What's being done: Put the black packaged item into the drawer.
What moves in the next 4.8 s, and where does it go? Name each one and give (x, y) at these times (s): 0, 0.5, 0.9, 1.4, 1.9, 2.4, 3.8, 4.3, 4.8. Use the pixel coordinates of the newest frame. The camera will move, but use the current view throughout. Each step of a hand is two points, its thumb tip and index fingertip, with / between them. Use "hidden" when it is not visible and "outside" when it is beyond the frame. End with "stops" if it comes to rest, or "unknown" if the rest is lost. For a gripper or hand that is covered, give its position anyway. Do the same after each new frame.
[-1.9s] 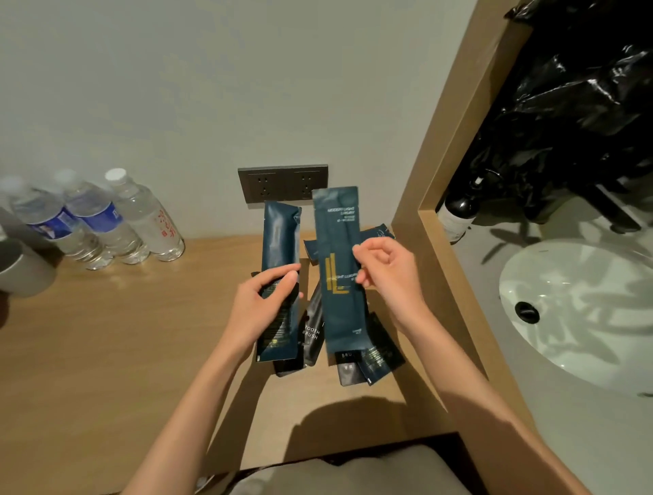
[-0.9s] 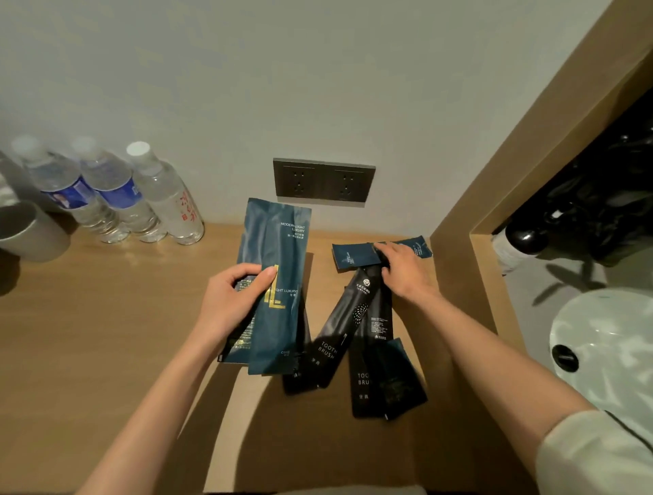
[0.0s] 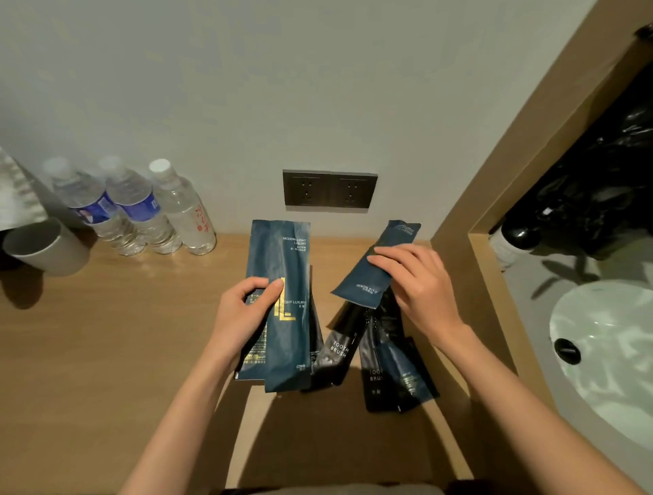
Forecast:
teal toiletry packet with gold logo: (257, 298) (274, 386) outside outside outside outside outside outside outside
teal toiletry packet with gold logo: (289, 304) (305, 383) outside outside hidden outside outside outside outside
teal toiletry packet with gold logo: (377, 264) (317, 462) outside hidden hidden hidden outside outside outside
left hand: (282, 281)/(284, 290) (310, 370)/(306, 381) outside outside unknown
right hand: (386, 268)/(379, 251) (354, 402)/(344, 377) outside outside unknown

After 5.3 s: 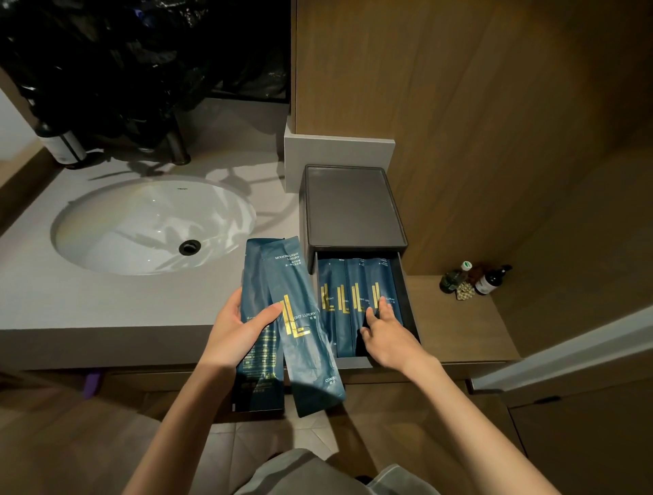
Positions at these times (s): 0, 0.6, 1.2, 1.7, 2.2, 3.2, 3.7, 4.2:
teal toiletry packet with gold logo: (259, 324) (279, 305) (261, 312) (293, 334) (298, 332) (289, 325) (307, 290) (342, 248)
teal toiletry packet with gold logo: (301, 325) (320, 307) (372, 324) (341, 305) (336, 306) (327, 302) stops
left hand: (283, 303)/(271, 285) (305, 290)/(294, 270) (277, 298)/(257, 251) (316, 322)/(310, 303) (322, 323)/(314, 302) (300, 315)/(305, 291) (308, 274)/(299, 231) (318, 242)/(303, 229)
right hand: (364, 326)/(370, 303) (349, 297)/(347, 277) (375, 317)/(379, 293) (345, 294)/(353, 284) (340, 302)/(344, 274) (336, 309)/(331, 276) (331, 302)/(328, 302) (384, 269)/(383, 268)

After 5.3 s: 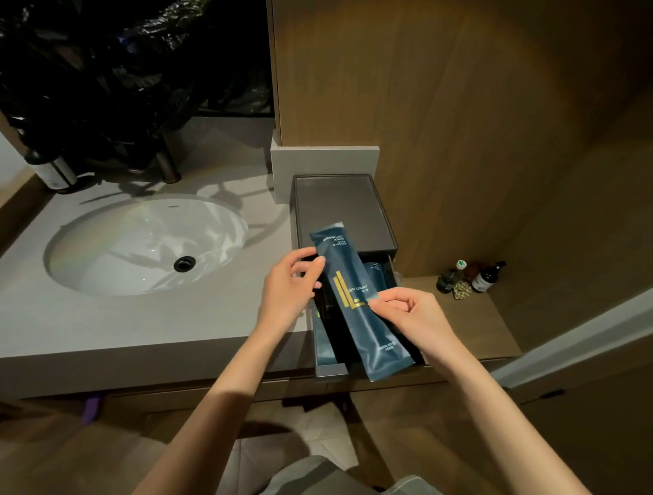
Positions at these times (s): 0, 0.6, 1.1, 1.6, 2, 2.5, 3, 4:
teal toiletry packet with gold logo: (357, 301) (359, 312) (343, 311) (344, 311) (341, 311) (340, 312) (339, 315) hidden
left hand: (320, 258)/(316, 249) (333, 327)/(306, 282) (328, 331)/(307, 280) (328, 330)/(307, 281) (330, 330)/(307, 279) (322, 331)/(310, 292) (301, 331)/(298, 305) outside
right hand: (368, 302)/(365, 303) (373, 311)/(371, 309) (355, 315)/(356, 296) (356, 316)/(352, 290) (348, 321)/(344, 285) (344, 359)/(329, 289) (331, 315)/(323, 277) outside

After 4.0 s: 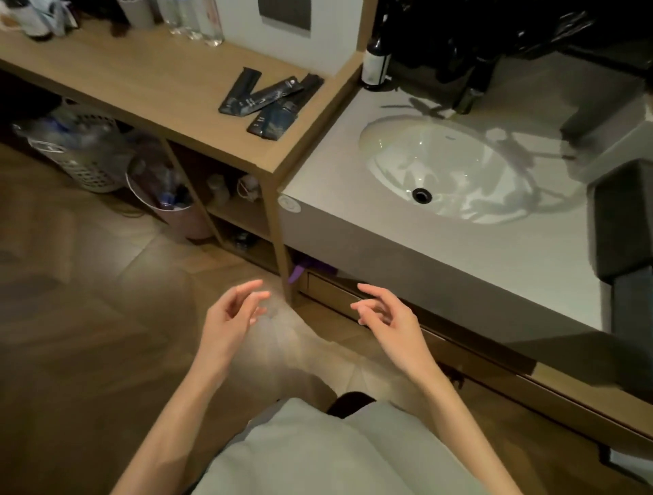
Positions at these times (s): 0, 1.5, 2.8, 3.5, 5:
black toothbrush packet: (239, 92) (239, 92) (238, 91) (241, 89) (195, 71)
black toothbrush packet: (268, 96) (268, 96) (246, 77) (247, 80) (194, 47)
black toothbrush packet: (298, 100) (298, 100) (298, 100) (300, 96) (248, 67)
left hand: (262, 292)/(267, 280) (210, 72)/(216, 67) (240, 91)/(236, 93) (242, 96)/(236, 91) (187, 65)/(191, 43)
right hand: (359, 306)/(357, 286) (240, 101)/(249, 96) (270, 116)/(287, 112) (283, 104)/(309, 96) (241, 75)/(255, 72)

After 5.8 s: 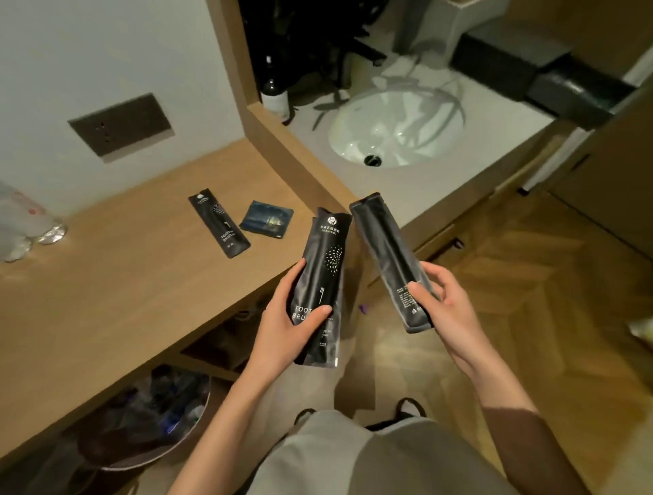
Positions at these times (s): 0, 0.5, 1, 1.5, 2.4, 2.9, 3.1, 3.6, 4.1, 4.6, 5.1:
black toothbrush packet: (329, 301) (559, 280) (609, 216) (645, 86) (612, 66) (598, 63) (592, 63) (596, 48) (593, 43) (623, 16) (622, 35)
black toothbrush packet: (318, 276) (547, 256) (602, 198) (638, 68) (603, 58) (588, 54) (583, 54) (590, 41) (576, 52) (604, 26) (623, 31)
black toothbrush packet: (392, 262) outside outside outside (605, 7) (587, 7) (585, 7) outside stops
left hand: (330, 306)/(304, 256) (560, 283)/(534, 236) (613, 218)/(589, 182) (645, 89)/(628, 57) (628, 62)/(581, 60) (600, 63)/(576, 48) (597, 63)/(570, 49) (602, 57)/(585, 40) (587, 62)/(565, 44) (618, 19)/(595, 34) (649, 28)/(619, 44)
right hand: (409, 282)/(414, 263) outside outside outside (570, 31)/(560, 29) (553, 34)/(544, 30) (552, 39)/(543, 34) (593, 38)/(592, 44) (599, 31)/(595, 37) (640, 7)/(628, 7) (619, 35)/(618, 28)

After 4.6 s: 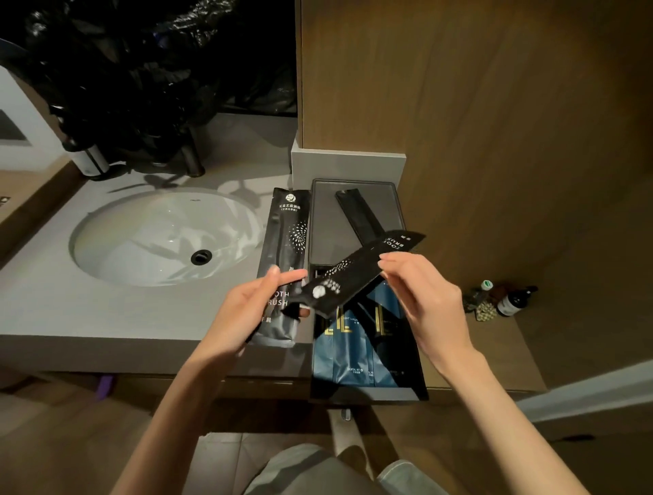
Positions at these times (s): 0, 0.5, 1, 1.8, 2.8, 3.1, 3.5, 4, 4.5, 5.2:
teal toiletry packet with gold logo: (354, 342) (354, 342) (354, 342) (354, 342) (354, 342) (354, 342) (354, 342) (354, 342) (348, 323) (355, 328)
black toothbrush packet: (357, 270) (346, 297) (340, 297) (355, 318) (333, 329) stops
black toothbrush packet: (284, 265) (315, 292) (312, 277) (264, 281) (280, 305) (281, 305) (284, 302) (283, 285) stops
left hand: (282, 267)/(304, 270) (334, 314)/(335, 307) (328, 322)/(322, 313) (274, 307)/(287, 302) (314, 342)/(304, 313) (315, 343)/(305, 314) (316, 341)/(307, 313) (336, 327)/(299, 293) stops
right hand: (390, 274)/(383, 262) (378, 296)/(370, 284) (356, 302)/(351, 276) (379, 307)/(373, 309) (342, 316)/(343, 314) (338, 338)/(341, 299) (338, 350)/(338, 305) (349, 331)/(366, 320) (368, 322)/(367, 330) (383, 323)/(385, 307)

